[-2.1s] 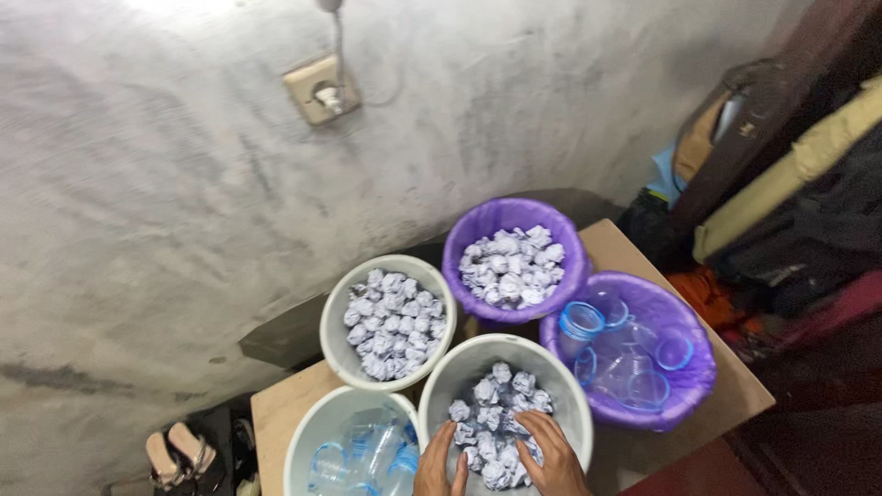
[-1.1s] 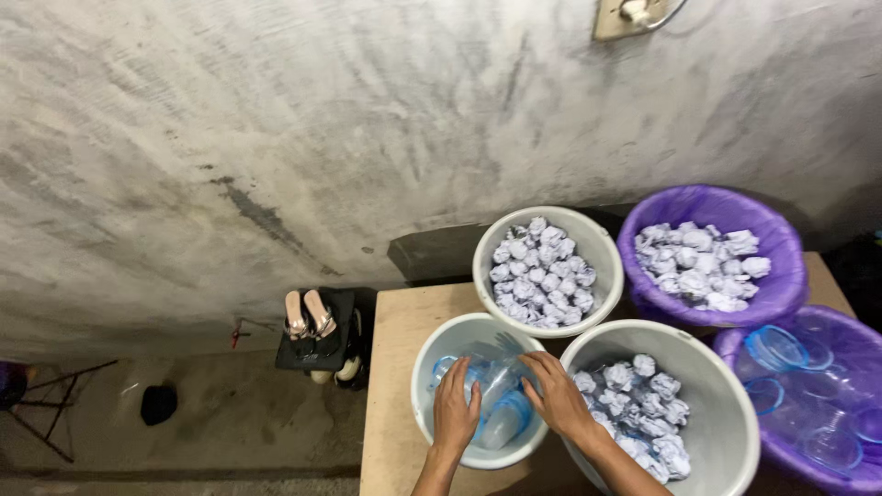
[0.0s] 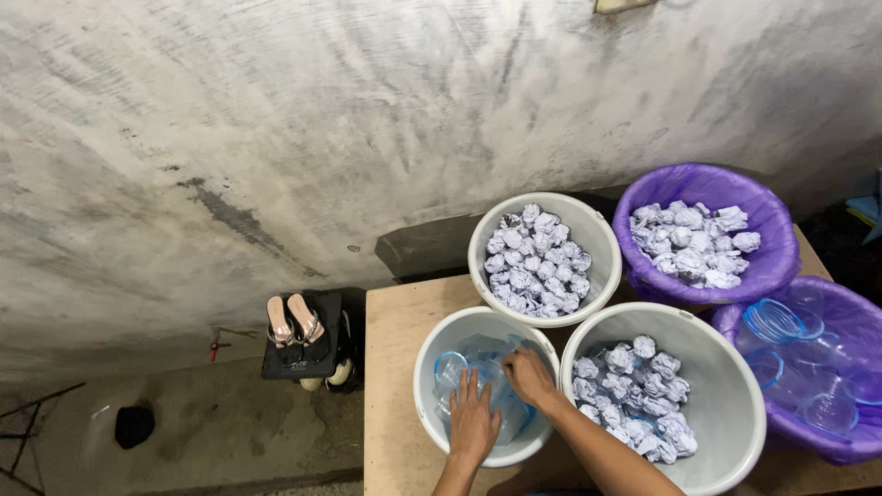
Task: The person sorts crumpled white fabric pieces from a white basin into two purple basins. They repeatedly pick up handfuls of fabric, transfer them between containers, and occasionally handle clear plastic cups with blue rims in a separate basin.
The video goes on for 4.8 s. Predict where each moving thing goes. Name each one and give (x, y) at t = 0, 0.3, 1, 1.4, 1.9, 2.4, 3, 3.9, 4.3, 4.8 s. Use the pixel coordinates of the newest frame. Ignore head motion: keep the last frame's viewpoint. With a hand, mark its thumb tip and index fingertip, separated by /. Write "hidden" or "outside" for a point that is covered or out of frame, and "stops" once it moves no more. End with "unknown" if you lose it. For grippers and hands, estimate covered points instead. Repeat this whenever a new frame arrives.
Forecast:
clear plastic cup with blue rim: (502, 372) (496, 375) (520, 376) (582, 382) (640, 390) (799, 349) (821, 365) stops
left hand: (497, 414)/(487, 384) (494, 398)/(472, 370) (514, 399)/(496, 365) (575, 408)/(563, 371) (638, 406)/(627, 376) (795, 369)/(800, 324) (786, 364)/(788, 322) (610, 416)/(601, 386) (612, 416)/(608, 388) (614, 418)/(610, 389)
right hand: (506, 368)/(504, 365) (519, 368)/(516, 363) (554, 392)/(551, 379) (625, 406)/(621, 391) (686, 415)/(684, 400) (867, 391)/outside (867, 395)/outside (673, 418)/(674, 398) (650, 375)/(655, 350) (640, 359)/(636, 342)

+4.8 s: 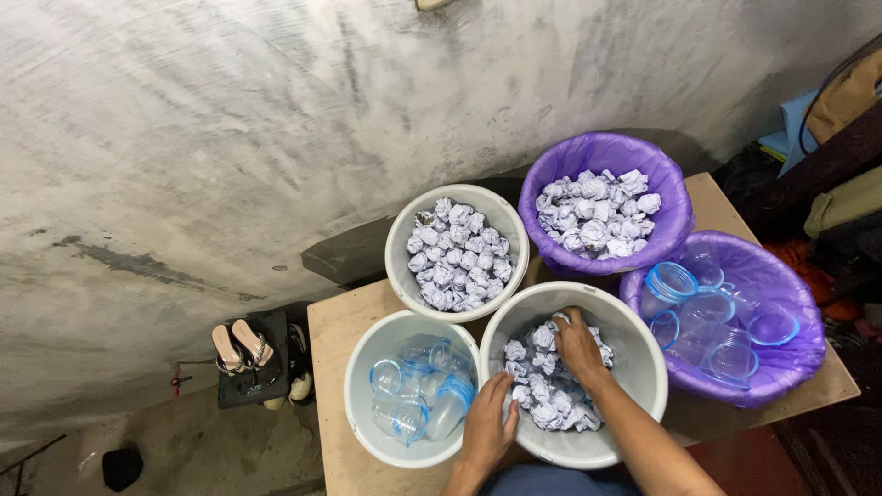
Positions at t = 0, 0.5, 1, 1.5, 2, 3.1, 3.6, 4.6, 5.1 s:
crumpled white ball: hidden (583, 354) (597, 386) (602, 386) (593, 382) hidden hidden hidden hidden
crumpled white ball: hidden hidden hidden (540, 344) (516, 380) (523, 372) (557, 324) hidden hidden
left hand: (515, 403)/(510, 375) (541, 382)/(537, 348) (536, 358)/(544, 343) (545, 366)/(550, 331) (524, 406)/(525, 378) (531, 396)/(530, 367) (558, 338)/(556, 315) (535, 308)/(526, 277) (494, 348)/(483, 322)
right hand: (558, 335)/(554, 319) (578, 360)/(583, 341) (593, 400)/(593, 374) (593, 395)/(602, 374) (589, 396)/(600, 371) (617, 347)/(627, 323) (620, 349)/(628, 330) (621, 349)/(628, 331) (597, 350)/(603, 330)

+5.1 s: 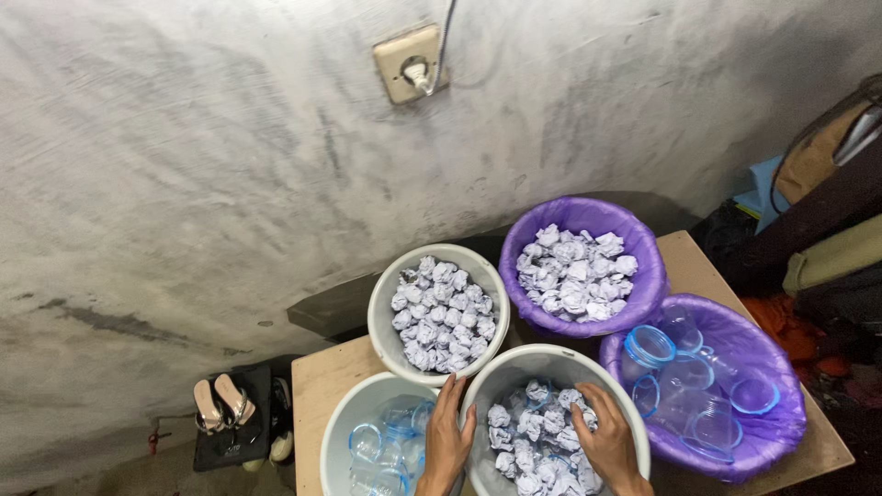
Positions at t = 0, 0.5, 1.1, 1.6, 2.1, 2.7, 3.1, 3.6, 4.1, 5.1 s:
crumpled white ball: hidden hidden hidden (436, 325) (440, 318) (511, 420) (530, 436) (544, 434) (551, 441) hidden
crumpled white ball: hidden hidden hidden hidden hidden hidden hidden (437, 341) (470, 449) (504, 452)
left hand: (472, 406)/(461, 378) (444, 409)/(433, 381) (433, 412)/(430, 377) (431, 415)/(429, 376) (431, 411)/(427, 375) (432, 366)/(428, 350) (431, 357)/(428, 355) (436, 350)/(431, 328) (482, 450)/(473, 425) (514, 459)/(506, 425)
right hand: (573, 408)/(579, 387) (515, 412)/(517, 389) (449, 346)/(436, 321) (436, 348)/(430, 331) (442, 333)/(440, 304) (510, 445)/(514, 410) (533, 460)/(536, 426) (545, 459)/(550, 423) (552, 458)/(557, 424) (590, 410)/(598, 386)

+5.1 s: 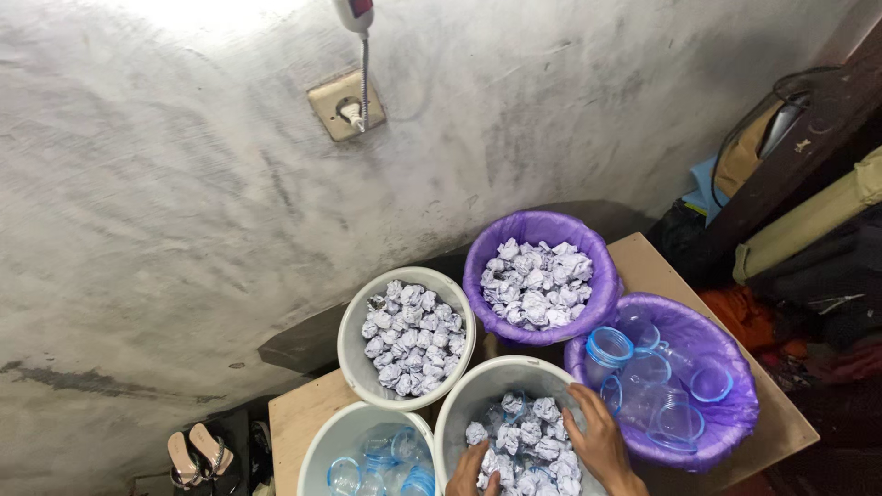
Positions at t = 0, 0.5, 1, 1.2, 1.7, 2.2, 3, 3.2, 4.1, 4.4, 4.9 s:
crumpled white ball: (487, 464) (499, 404) hidden hidden hidden hidden hidden hidden hidden hidden hidden
crumpled white ball: hidden hidden hidden hidden hidden hidden (544, 429) (559, 445) stops
left hand: (497, 470)/(486, 437) (505, 419)/(498, 391) (504, 362)/(488, 326) (491, 380)/(478, 347) (492, 469)/(488, 441) (494, 473)/(493, 446) (492, 474)/(487, 448) (499, 474)/(496, 451) (504, 475)/(506, 456) (496, 461)/(505, 447) (481, 469)/(476, 473)
right hand: (564, 413)/(569, 388) (568, 411)/(572, 389) (569, 411)/(573, 391) (568, 411)/(572, 391) (550, 417)/(555, 394) (546, 426)/(534, 399) (550, 444)/(544, 415) (558, 463)/(558, 436) stops

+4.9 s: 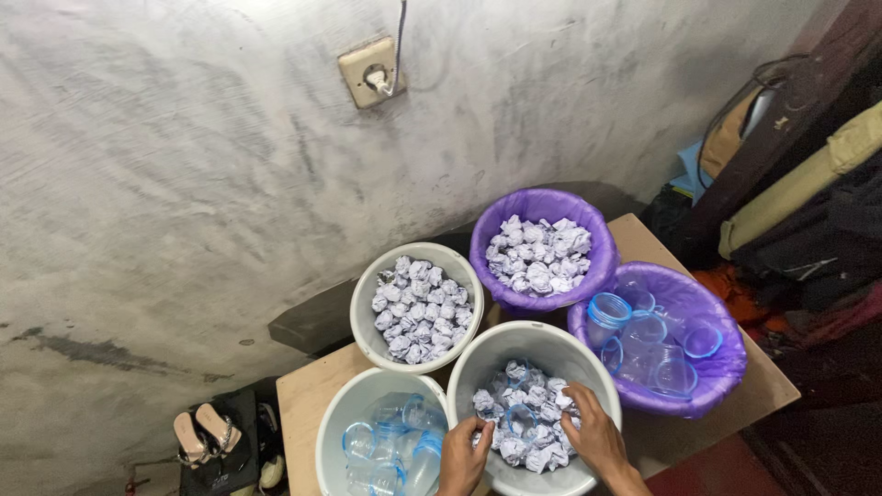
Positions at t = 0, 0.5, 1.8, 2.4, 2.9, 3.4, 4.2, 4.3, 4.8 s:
crumpled white ball: (566, 402) (574, 302) hidden hidden hidden hidden hidden hidden hidden
clear plastic cup with blue rim: hidden hidden hidden hidden hidden (401, 412) (418, 406) (418, 405) (410, 407)
left hand: (491, 424)/(486, 430) (487, 428)/(482, 441) (527, 313)/(513, 275) (495, 389)/(486, 363) (465, 440)/(455, 419) (400, 460)/(392, 442) (394, 474)/(390, 456) (394, 473)/(390, 457) (387, 467)/(382, 450)
right hand: (564, 414)/(566, 392) (568, 315)/(575, 288) (568, 420)/(569, 401) (564, 419)/(564, 401) (539, 417)/(537, 394) (445, 438)/(437, 416) (427, 413)/(422, 395) (428, 413)/(423, 394) (426, 417)/(414, 398)

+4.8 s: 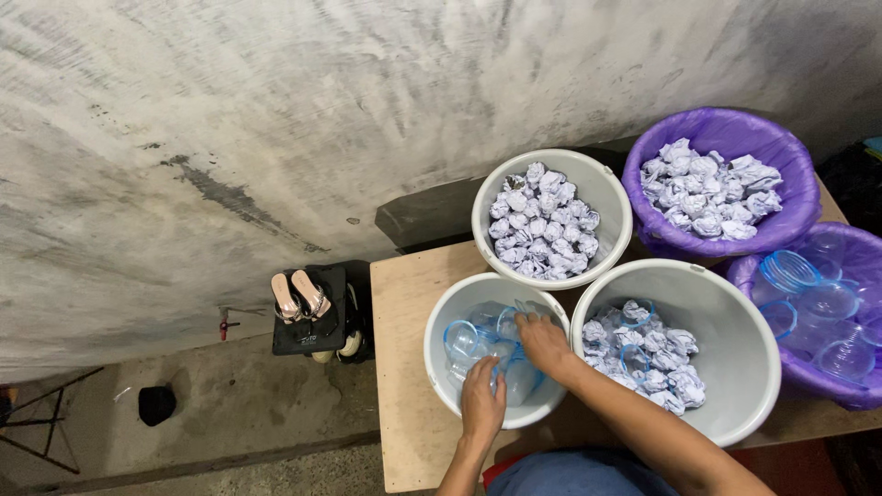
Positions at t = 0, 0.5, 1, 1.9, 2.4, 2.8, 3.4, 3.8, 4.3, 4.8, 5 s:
clear plastic cup with blue rim: (514, 325) (520, 329) (515, 338) (580, 327) (694, 332) (787, 313) (851, 276) stops
left hand: (500, 375)/(495, 358) (500, 333)/(499, 325) (502, 355)/(500, 351) (558, 344)/(555, 343) (682, 340)/(676, 334) (781, 312)/(773, 301) (786, 321)/(780, 285) (682, 344)/(674, 314) (647, 339)/(641, 310) (621, 346)/(619, 321) (620, 346)/(616, 326)
right hand: (533, 338)/(522, 317) (544, 352)/(532, 317) (539, 361)/(528, 327) (620, 351)/(623, 327) (733, 360)/(748, 339) (838, 346)/(860, 328) (850, 353)/(878, 331) (778, 355)/(798, 328) (712, 325)/(719, 297) (636, 327)/(628, 299) (640, 327)/(627, 301)

